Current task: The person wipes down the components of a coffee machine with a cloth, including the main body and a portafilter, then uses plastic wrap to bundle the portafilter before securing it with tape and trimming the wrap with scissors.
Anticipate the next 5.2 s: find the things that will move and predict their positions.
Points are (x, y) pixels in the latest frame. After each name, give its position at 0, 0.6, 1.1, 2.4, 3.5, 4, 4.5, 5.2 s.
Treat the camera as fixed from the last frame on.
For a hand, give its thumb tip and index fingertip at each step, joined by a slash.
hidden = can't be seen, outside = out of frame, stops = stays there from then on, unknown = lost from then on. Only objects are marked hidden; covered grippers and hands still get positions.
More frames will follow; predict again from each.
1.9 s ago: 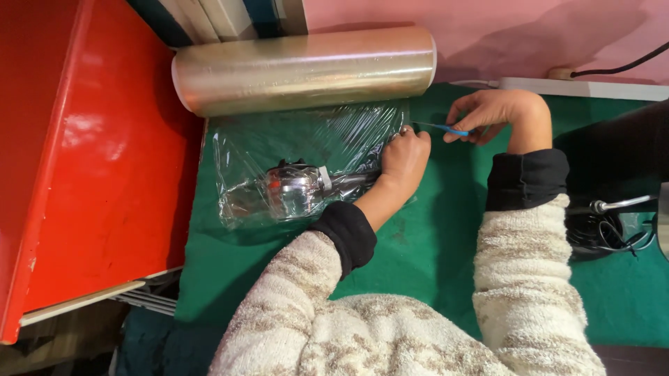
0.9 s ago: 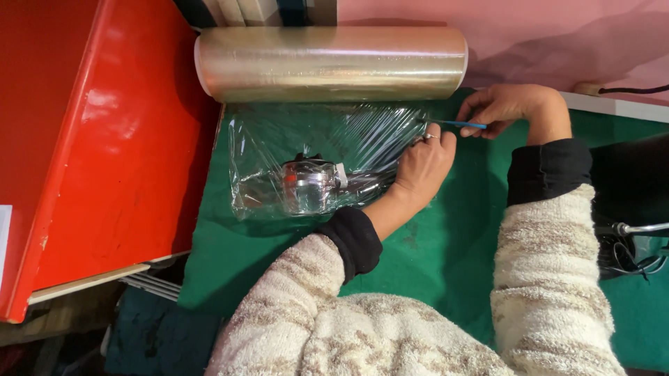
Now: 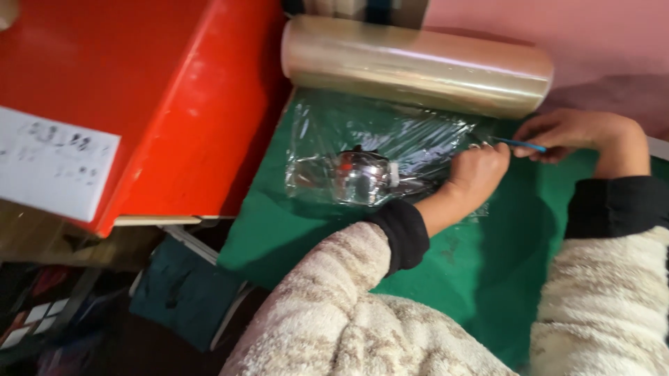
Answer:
blue-handled scissors: (512, 142) (496, 138) (474, 130) (411, 120) (406, 113) (400, 112) (392, 112) (375, 111)
clear plastic wrap sheet: (376, 155) (377, 153) (379, 151) (382, 154) (392, 140) (392, 139) (390, 139) (386, 138)
left hand: (492, 154)/(491, 158) (491, 159)/(492, 153) (489, 162)/(488, 166) (497, 182)/(496, 182) (372, 151)/(372, 118) stops
right hand: (518, 150)/(516, 152) (501, 144)/(503, 152) (481, 139)/(477, 135) (413, 134)/(435, 127) (407, 129)/(425, 121) (402, 127)/(412, 118) (397, 126)/(407, 116) (380, 127)/(392, 115)

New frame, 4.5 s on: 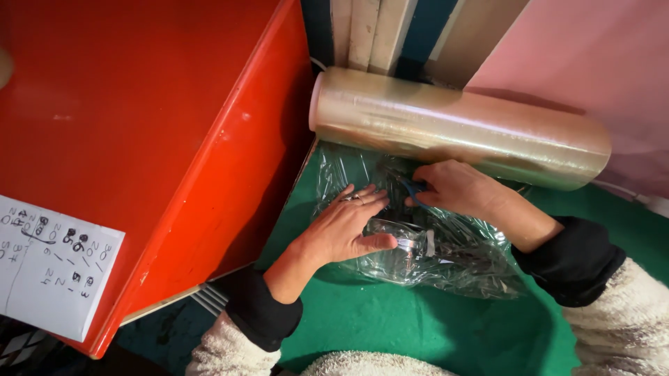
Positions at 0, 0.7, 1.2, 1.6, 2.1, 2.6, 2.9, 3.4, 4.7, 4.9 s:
blue-handled scissors: (408, 185) (390, 182) (382, 182) (371, 180) (359, 182) (345, 177) (334, 174) (322, 170) (120, 213) (145, 255)
clear plastic wrap sheet: (408, 225) (406, 225) (405, 226) (404, 226) (401, 227) (399, 228) (398, 229) (398, 233) (434, 292) (434, 292)
left hand: (394, 247)/(382, 197) (391, 248)/(387, 199) (391, 250)/(384, 205) (391, 251)/(380, 210) (389, 252)/(379, 217) (389, 252)/(375, 222) (387, 251)/(379, 219) (387, 252)/(381, 217) (113, 132)/(75, 126) (129, 149)/(67, 128)
right hand: (413, 202)/(422, 190) (395, 201)/(406, 187) (390, 198)/(396, 184) (383, 195)/(386, 181) (366, 195)/(377, 181) (353, 190)/(363, 177) (341, 191)/(355, 177) (330, 189)/(342, 175) (523, 325)/(543, 291) (497, 307)/(511, 270)

